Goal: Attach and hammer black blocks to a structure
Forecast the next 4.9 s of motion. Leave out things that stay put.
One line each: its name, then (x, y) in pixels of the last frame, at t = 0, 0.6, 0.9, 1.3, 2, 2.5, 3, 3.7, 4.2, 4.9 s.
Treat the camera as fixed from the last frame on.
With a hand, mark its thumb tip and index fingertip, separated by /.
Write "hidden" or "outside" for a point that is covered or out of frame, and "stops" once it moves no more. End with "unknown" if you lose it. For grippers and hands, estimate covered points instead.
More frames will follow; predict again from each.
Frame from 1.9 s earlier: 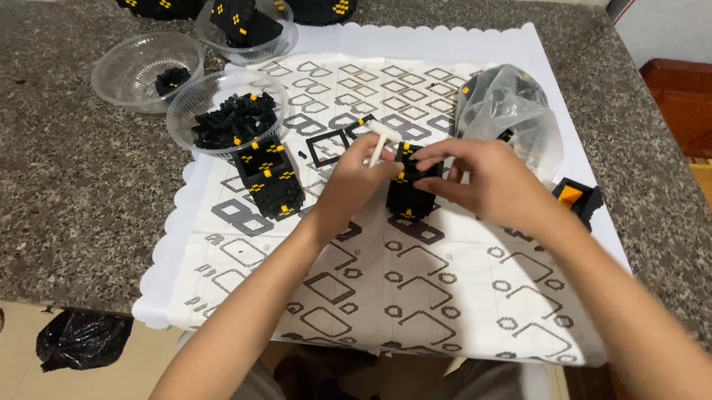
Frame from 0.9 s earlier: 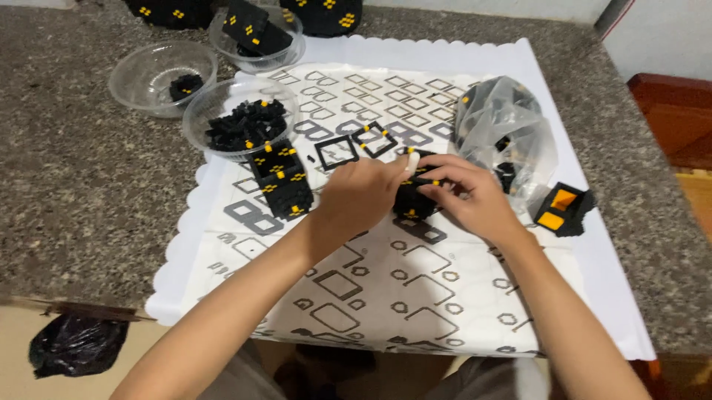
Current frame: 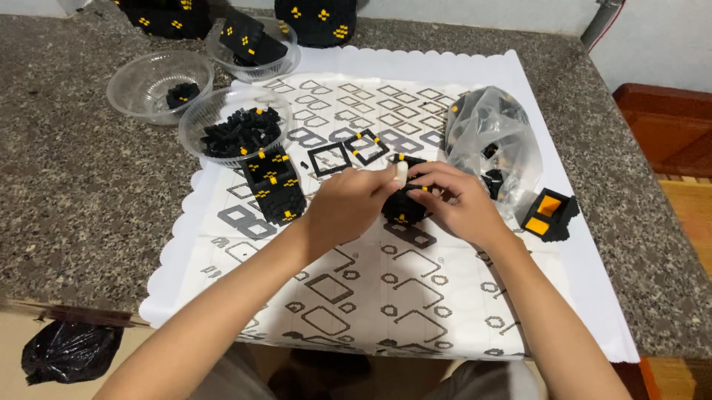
left hand: (394, 179)/(395, 164) (373, 165)/(364, 144) (409, 174)/(394, 155) (410, 173)/(396, 152) (406, 171)/(400, 160) (404, 169)/(402, 157) (406, 169)/(402, 160) (409, 190)/(405, 161) stops

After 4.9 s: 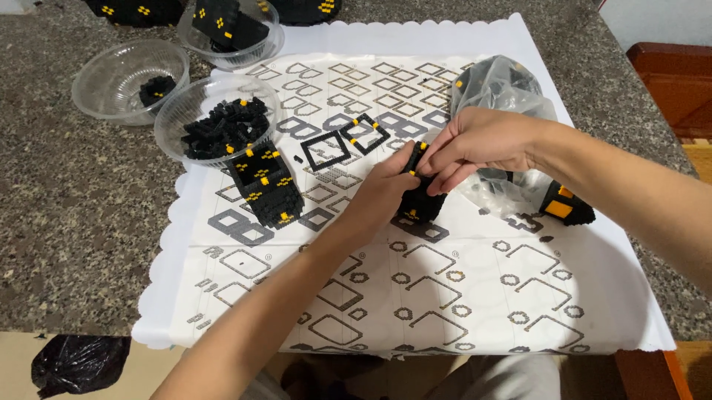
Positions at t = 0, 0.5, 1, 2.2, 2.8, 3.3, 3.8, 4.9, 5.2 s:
black and yellow hollow block structure: (423, 186) (425, 186) (423, 188) (428, 199) (435, 210) (424, 187) (417, 188) (420, 136) (423, 133)
left hand: (416, 179)/(409, 141) (414, 178)/(414, 140) (408, 179)/(411, 140) (422, 156)/(428, 138) (445, 177)/(439, 153) (418, 193)/(423, 146) (401, 180)/(414, 150) (417, 151)/(406, 139) (420, 150)/(405, 139)
right hand: (425, 174)/(418, 172) (427, 176)/(418, 170) (424, 174)/(417, 174) (430, 195)/(426, 190) (437, 148)/(436, 164) (440, 167)/(437, 152) (421, 178)/(409, 145) (450, 123)/(442, 103) (445, 121)/(446, 98)

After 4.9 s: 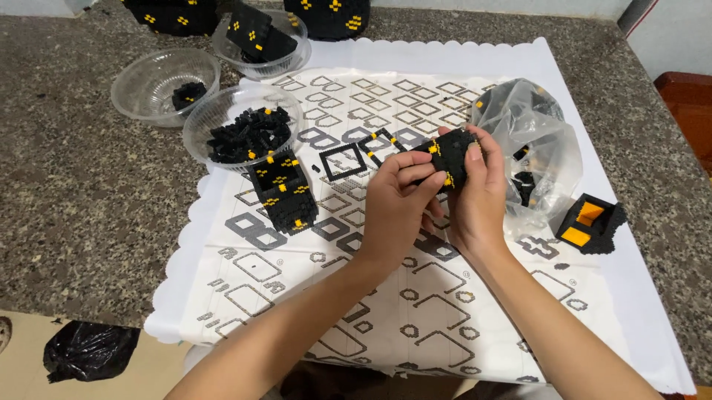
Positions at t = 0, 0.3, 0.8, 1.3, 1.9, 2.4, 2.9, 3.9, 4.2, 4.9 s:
black and yellow hollow block structure: (445, 160) (448, 158) (447, 160) (442, 163) (436, 172) (433, 183) (431, 202) (432, 183) (417, 172) (412, 160)
left hand: (441, 175)/(430, 162) (444, 174)/(429, 162) (440, 179)/(421, 168) (433, 180)/(412, 174) (445, 177)/(439, 158) (438, 180)/(441, 161) (419, 189)/(425, 175) (419, 170)/(410, 153) (411, 156)/(400, 151) (396, 135)/(396, 131)
right hand: (476, 150)/(468, 129) (471, 148)/(473, 125) (453, 154)/(469, 128) (450, 158)/(465, 136) (471, 145)/(459, 133) (455, 138)/(429, 142) (427, 145)/(417, 179) (459, 142)/(418, 153) (429, 182)/(426, 157) (444, 163)/(454, 149)

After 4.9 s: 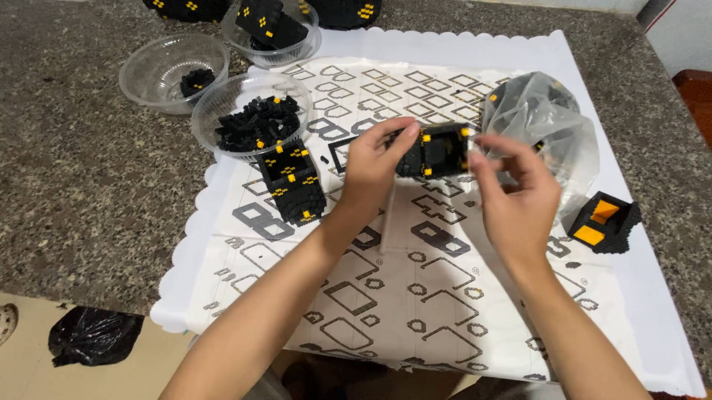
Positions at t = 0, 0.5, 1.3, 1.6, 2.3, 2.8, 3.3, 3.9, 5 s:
black and yellow hollow block structure: (434, 151) (445, 145) (451, 154) (441, 151) (447, 158) (446, 152) (446, 164) (448, 162) (442, 166)
left hand: (419, 125)/(417, 122) (439, 140)/(434, 123) (447, 146)/(436, 130) (433, 134)/(429, 127) (438, 138)/(434, 131) (441, 137)/(436, 127) (442, 141)/(434, 131) (443, 141)/(435, 132) (444, 145)/(427, 148)
right hand: (468, 155)/(479, 141) (452, 161)/(454, 151) (457, 163)/(470, 155) (442, 170)/(460, 144) (450, 167)/(464, 150) (457, 159)/(455, 153) (457, 166)/(455, 158) (457, 163)/(453, 159) (460, 180)/(461, 155)

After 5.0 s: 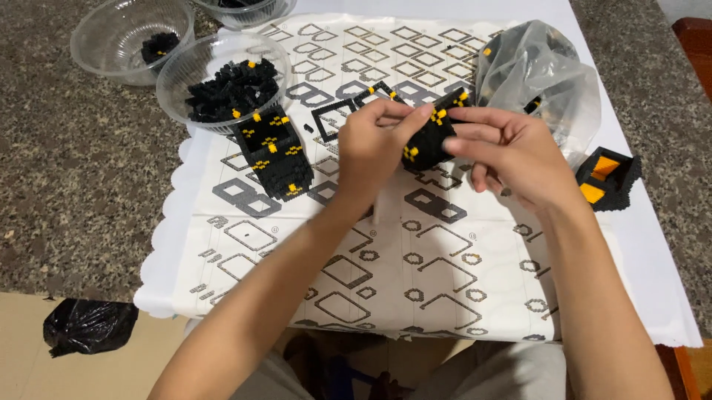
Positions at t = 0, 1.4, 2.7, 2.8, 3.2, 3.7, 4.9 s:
small white hammer: (379, 206) (469, 17) (445, 38) (435, 80) (440, 88) (438, 82) (434, 99)
black and yellow hollow block structure: (432, 132) (451, 143) (445, 141) stops
left hand: (433, 108)/(415, 113) (417, 69)/(440, 29) (391, 138)/(418, 110) (390, 136)/(418, 107) (402, 124)/(426, 77) (391, 128)/(419, 84) (398, 118)/(422, 84)
right hand: (451, 147)/(453, 119) (465, 144)/(455, 111) (463, 146)/(454, 108) (463, 144)/(451, 112) (459, 146)/(448, 110) (458, 143)/(445, 106) (429, 175)/(436, 123)

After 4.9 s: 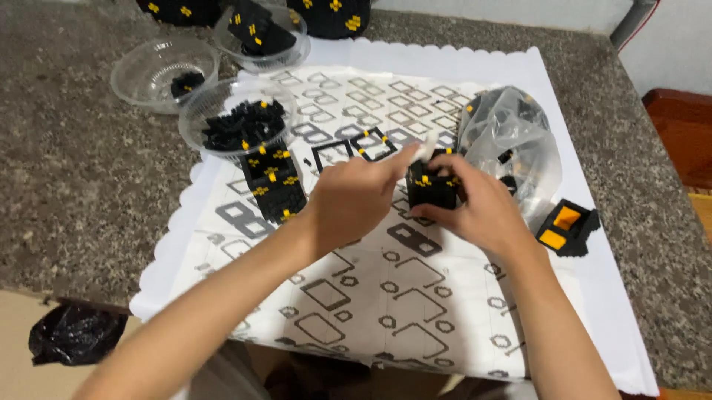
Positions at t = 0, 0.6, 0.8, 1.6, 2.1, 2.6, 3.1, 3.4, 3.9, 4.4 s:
small white hammer: (425, 149) (432, 111) (428, 127) (402, 118) (410, 127) (400, 161) (390, 165) (384, 167) (373, 171) (373, 171)
black and yellow hollow block structure: (434, 183) (423, 169) (424, 169) (432, 172) (434, 177) (435, 181) (434, 176) (431, 174) (439, 166) (438, 147)
left hand: (395, 161)/(417, 136) (401, 158)/(420, 120) (392, 169)/(417, 145) (377, 158)/(399, 109) (379, 158)/(399, 125) (379, 184)/(387, 157) (415, 208)/(417, 139) (424, 200)/(419, 140) (417, 186)/(416, 132) (412, 184)/(410, 112)
right hand: (420, 212)/(428, 168) (456, 196)/(430, 159) (428, 201)/(428, 154) (432, 203)/(441, 161) (427, 209)/(447, 165) (428, 206)/(448, 149) (450, 203)/(460, 135) (460, 191)/(464, 131) (462, 182)/(461, 117) (453, 194)/(463, 113)

